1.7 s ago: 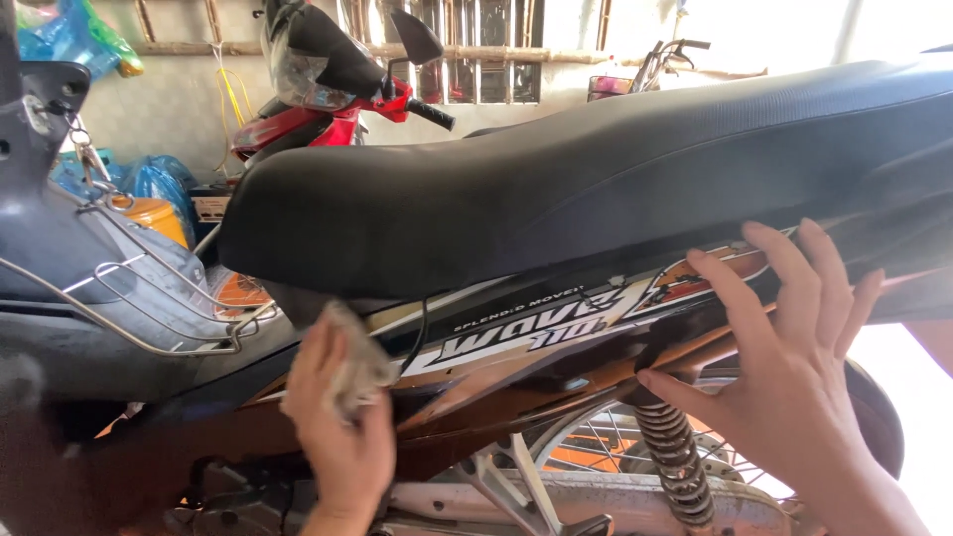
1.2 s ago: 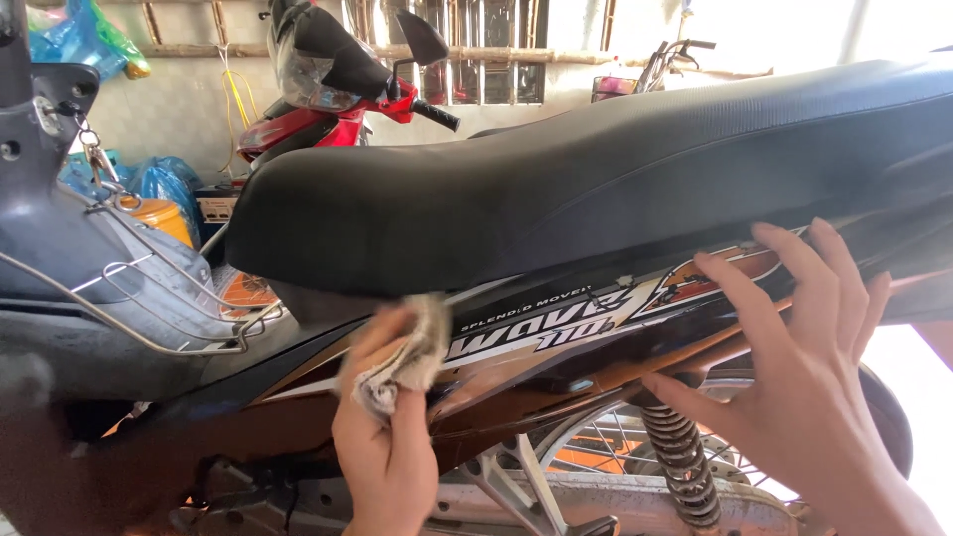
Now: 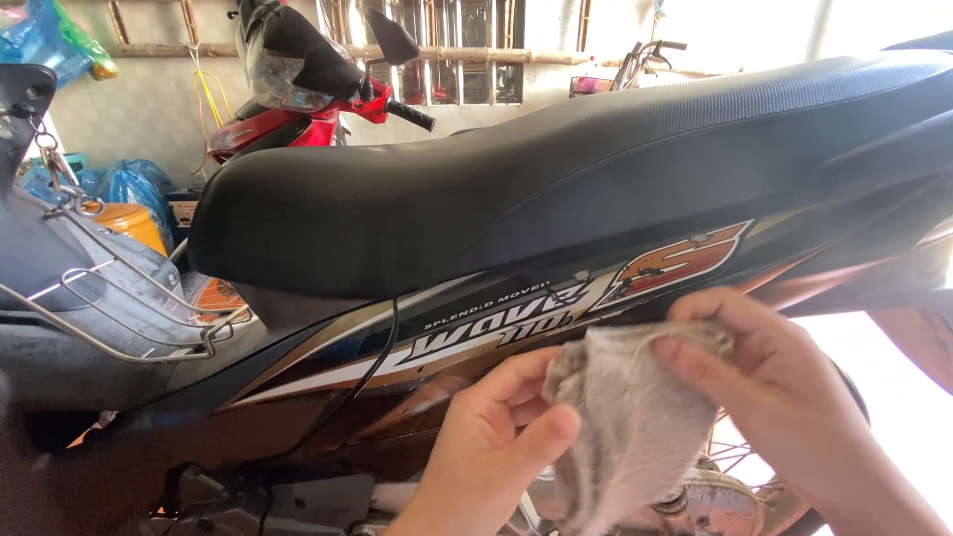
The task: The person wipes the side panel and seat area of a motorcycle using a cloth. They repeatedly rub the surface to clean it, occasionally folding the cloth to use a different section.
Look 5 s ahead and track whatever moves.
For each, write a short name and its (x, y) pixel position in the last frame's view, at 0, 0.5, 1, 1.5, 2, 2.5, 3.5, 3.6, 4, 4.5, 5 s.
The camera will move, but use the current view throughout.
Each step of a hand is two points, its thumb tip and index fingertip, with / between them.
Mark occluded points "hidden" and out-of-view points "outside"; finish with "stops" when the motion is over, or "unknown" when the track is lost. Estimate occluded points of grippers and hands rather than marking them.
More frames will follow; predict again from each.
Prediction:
beige cleaning cloth: (633, 417) (668, 385) (634, 389) (638, 384) (579, 438) (581, 461) (585, 474) (588, 472) (586, 465) (586, 460) (579, 466)
left hand: (573, 418)/(583, 364) (589, 483)/(614, 470) (533, 387)/(551, 398) (537, 396)/(552, 367) (502, 394)/(507, 387) (583, 407)/(572, 373) (576, 423)/(585, 430) (580, 421)/(581, 426) (546, 403)/(541, 402) (563, 395)/(554, 375) (564, 398)/(559, 395)
right hand: (665, 341)/(664, 338) (743, 295)/(723, 293) (738, 317)/(707, 314) (734, 315)/(689, 314) (648, 377)/(660, 317) (614, 417)/(579, 353) (599, 407)/(568, 362) (599, 402)/(572, 359) (589, 401)/(576, 349) (589, 403)/(582, 337) (593, 398)/(577, 349)

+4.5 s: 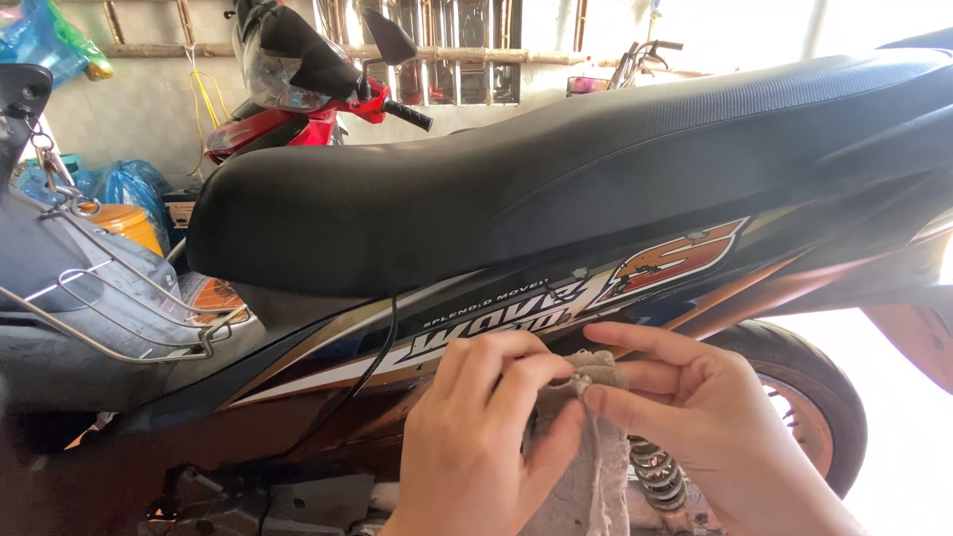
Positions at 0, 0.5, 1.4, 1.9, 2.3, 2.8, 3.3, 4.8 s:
beige cleaning cloth: (587, 454) (580, 460) (571, 448) (472, 412) (492, 446) (489, 440) (624, 451) (521, 454)
left hand: (564, 389)/(555, 369) (565, 392)/(560, 390) (409, 373)/(430, 362) (292, 346)/(321, 338) (273, 358)/(300, 354) (243, 406)/(258, 410) (550, 468)/(581, 448) (518, 359)/(507, 342)
right hand: (590, 398)/(582, 333) (594, 393)/(577, 345) (682, 337)/(667, 304) (691, 353)/(691, 346) (704, 365)/(717, 361) (705, 371)/(687, 335) (642, 368)/(624, 353) (571, 523)/(537, 504)

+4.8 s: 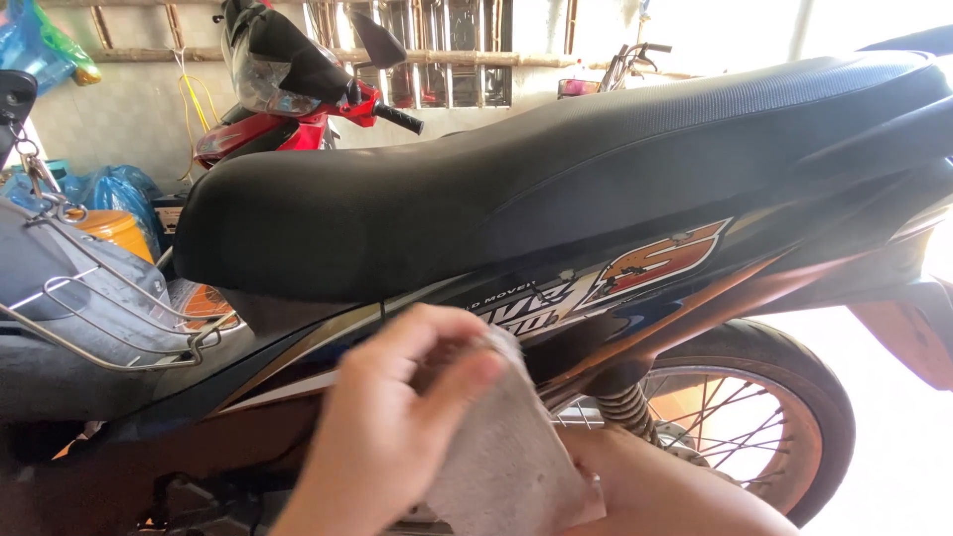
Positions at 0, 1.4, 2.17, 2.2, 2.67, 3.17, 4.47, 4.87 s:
beige cleaning cloth: (503, 454) (561, 395) (569, 410) (572, 411) (542, 472) (493, 476) (589, 417) (593, 387)
left hand: (497, 360)/(489, 343) (415, 317)/(426, 331) (403, 311)/(396, 322) (404, 312)/(397, 317) (566, 426)/(583, 393) (470, 346)/(474, 347) (502, 390)/(542, 385) (485, 409)/(477, 397)
right hand: (554, 522)/(521, 504) (701, 286)/(692, 302) (701, 288)/(681, 309) (702, 291)/(685, 316) (515, 447)/(500, 428) (568, 526)/(548, 518) (655, 437)/(627, 334) (684, 417)/(663, 380)

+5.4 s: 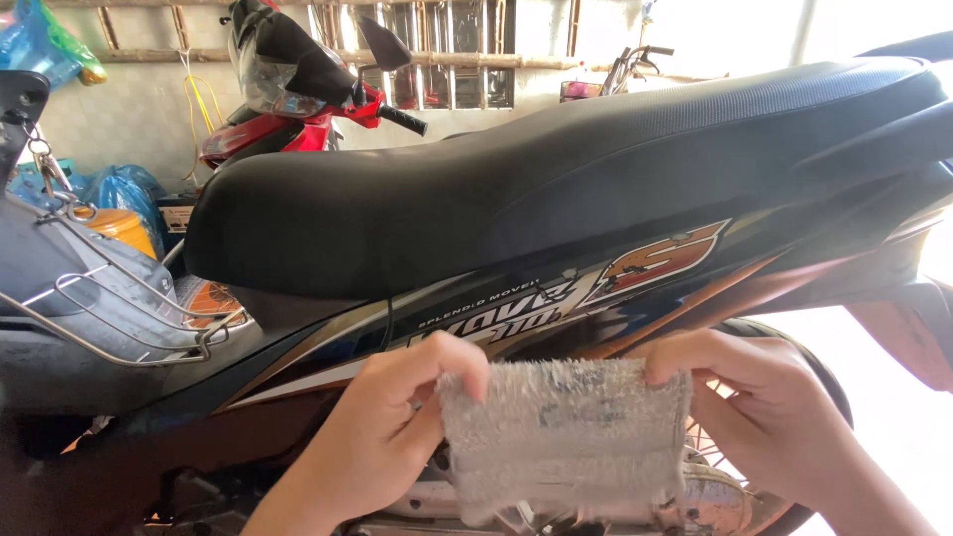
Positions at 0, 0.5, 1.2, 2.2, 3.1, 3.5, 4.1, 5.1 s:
beige cleaning cloth: (566, 439) (554, 439) (503, 325) (422, 376) (463, 357) (494, 352) (404, 399) (350, 370)
left hand: (432, 405)/(473, 402) (425, 416)/(474, 416) (593, 380)/(594, 306) (483, 386)/(480, 339) (521, 387)/(530, 327) (533, 375)/(563, 318) (458, 454)/(461, 380) (404, 372)/(370, 326)
right hand: (717, 387)/(652, 380) (688, 392)/(639, 387) (586, 298)/(572, 275) (591, 338)/(628, 259) (569, 382)/(626, 268) (591, 371)/(624, 266) (573, 383)/(625, 270) (574, 385)/(624, 270)

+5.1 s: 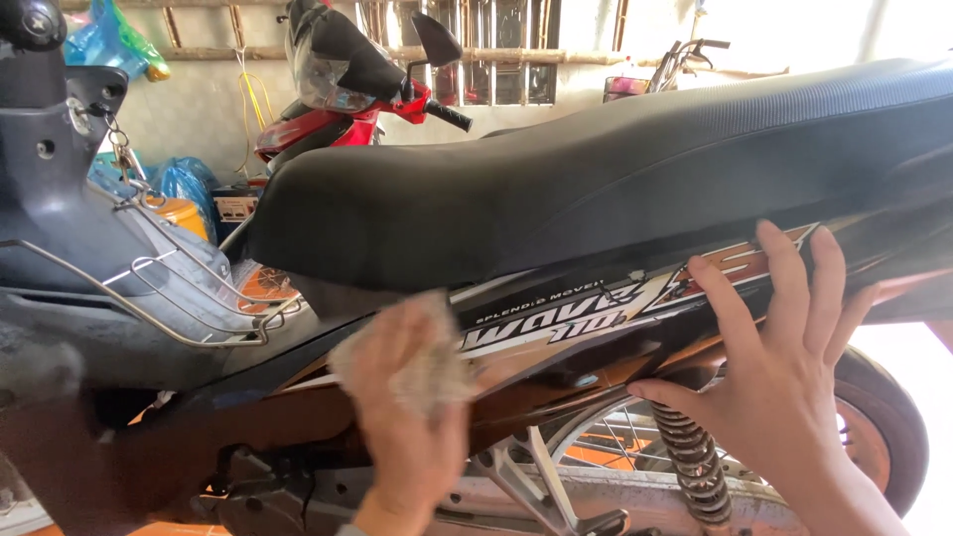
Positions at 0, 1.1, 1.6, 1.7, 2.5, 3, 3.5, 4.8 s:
beige cleaning cloth: (405, 362) (413, 369) (524, 339) (489, 360) (630, 329) (568, 339) (495, 348) (523, 409)
left hand: (457, 368)/(426, 319) (485, 401)/(452, 340) (584, 379)/(589, 310) (537, 386)/(553, 336) (659, 349)/(705, 302) (609, 358)/(642, 315) (531, 393)/(552, 322) (581, 509)/(594, 407)
right hand: (632, 390)/(695, 273) (627, 390)/(689, 274) (630, 386)/(693, 274) (625, 392)/(690, 275) (688, 364)/(740, 261) (654, 394)/(769, 251) (661, 385)/(769, 253) (666, 402)/(740, 263)

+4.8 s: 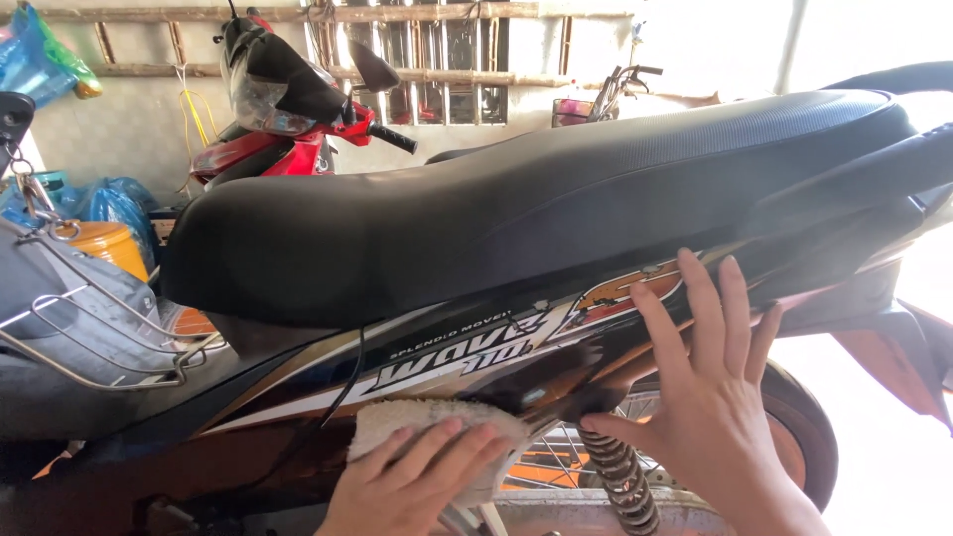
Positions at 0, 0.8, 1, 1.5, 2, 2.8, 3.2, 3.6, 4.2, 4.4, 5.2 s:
beige cleaning cloth: (438, 444) (479, 420) (423, 444) (476, 368) (528, 342) (536, 390) (554, 403) (588, 403) (476, 401) (622, 307) (482, 353)
left hand: outside/(506, 438) (486, 458)/(553, 416) (455, 482)/(498, 436) (516, 383)/(538, 329) (576, 367)/(601, 297) (550, 419)/(608, 372) (576, 436)/(628, 399) (604, 451)/(658, 395) (530, 430)/(547, 377) (674, 336)/(690, 269) (540, 380)/(541, 309)
right hand: (584, 425)/(636, 291) (591, 427)/(638, 292) (586, 427)/(636, 295) (589, 425)/(638, 291) (590, 419)/(642, 291) (672, 380)/(738, 274) (785, 354)/(752, 277) (813, 355)/(757, 284) (772, 351)/(749, 280) (734, 343)/(735, 277) (653, 362)/(675, 289)

